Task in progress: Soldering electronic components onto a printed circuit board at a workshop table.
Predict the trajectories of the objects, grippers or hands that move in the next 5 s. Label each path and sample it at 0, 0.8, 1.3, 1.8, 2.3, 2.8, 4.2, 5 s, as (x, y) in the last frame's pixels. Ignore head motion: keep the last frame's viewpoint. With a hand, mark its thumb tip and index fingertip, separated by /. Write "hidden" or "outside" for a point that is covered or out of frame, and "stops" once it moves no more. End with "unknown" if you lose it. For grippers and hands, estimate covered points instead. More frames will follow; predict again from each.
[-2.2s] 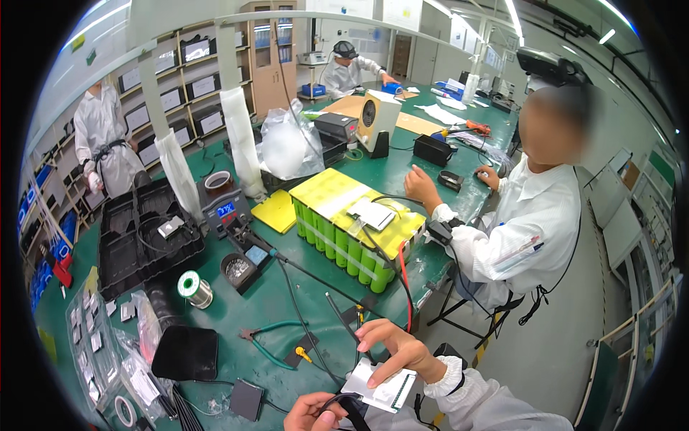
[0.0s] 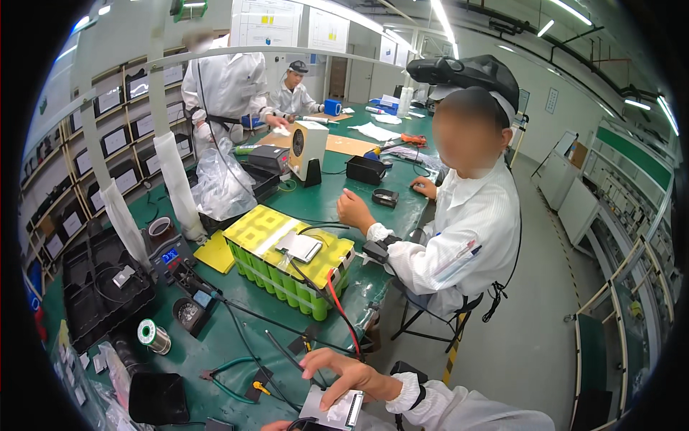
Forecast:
silver circuit board module with black cables: (332, 407) (298, 358) (295, 352) (295, 354) (294, 356) (300, 357) (293, 389) (300, 372)
left hand: outside/(290, 422) (301, 399)/(290, 395) (304, 398)/(294, 397) (302, 399)/(292, 397) (303, 400)/(293, 399) (307, 400)/(297, 399) (279, 387)/(294, 392) (278, 380)/(280, 384)
right hand: (333, 414)/(324, 410) (298, 361)/(291, 356) (294, 357)/(286, 352) (294, 358)/(284, 355) (293, 363)/(285, 356) (296, 365)/(288, 357) (308, 386)/(298, 388) (305, 381)/(299, 371)

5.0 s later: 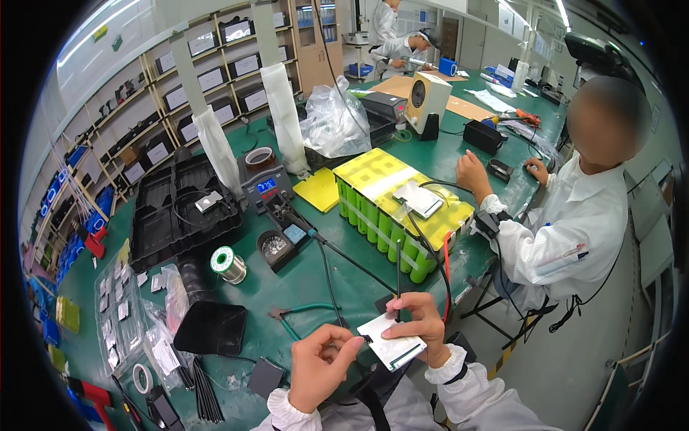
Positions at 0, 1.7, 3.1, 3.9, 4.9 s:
silver circuit board module with black cables: (392, 339) (408, 323) (529, 160) stops
left hand: (357, 338)/(356, 342) (369, 319)/(366, 320) outside outside (229, 405)/(224, 398)
right hand: (382, 344)/(382, 334) (397, 327)/(395, 309) (491, 298)/(487, 288) (364, 364)/(351, 353) (591, 420)/(569, 417)

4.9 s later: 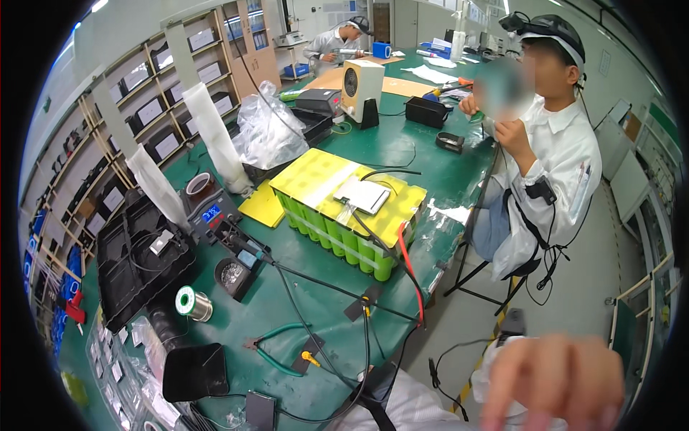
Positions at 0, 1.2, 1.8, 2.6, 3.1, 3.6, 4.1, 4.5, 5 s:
gray metal circuit board module with black cables: (261, 409) (261, 409) (270, 406) (269, 402) (272, 370) (286, 369) (285, 365) stops
left hand: outside outside/(251, 420) (284, 417)/(263, 405) (268, 430)/(267, 377) (243, 398)/(265, 343) (265, 399)/(282, 343) (263, 395)/(283, 341) (275, 393)/(285, 341) (271, 391)/(296, 339)
right hand: (603, 412)/(576, 422) outside (307, 421)/(293, 407) outside (342, 415)/(323, 408) (329, 354)/(312, 333) (329, 353)/(311, 332) (322, 354)/(304, 329) (316, 380)/(303, 334)

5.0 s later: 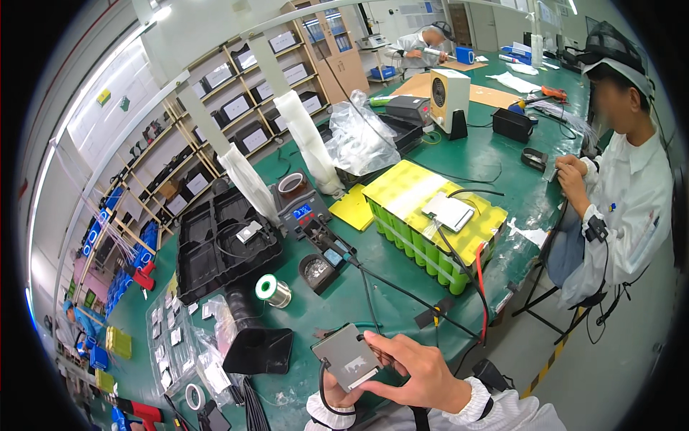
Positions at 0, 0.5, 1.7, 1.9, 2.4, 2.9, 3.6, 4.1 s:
gray metal circuit board module with black cables: (348, 357) (352, 358) (316, 361) (304, 365) (280, 372) (278, 371) (275, 369) (286, 371)
left hand: (325, 378)/(360, 335) (331, 379)/(364, 338) (300, 382)/(317, 339) (289, 385)/(305, 342) (266, 384)/(284, 349) (294, 406)/(275, 377) (292, 397)/(274, 378) (300, 397)/(283, 378)
right hand: (368, 375)/(368, 332) (375, 379)/(371, 330) outside/(473, 416) outside outside (362, 389)/(349, 365) (345, 429)/(335, 424) (351, 423)/(343, 414)

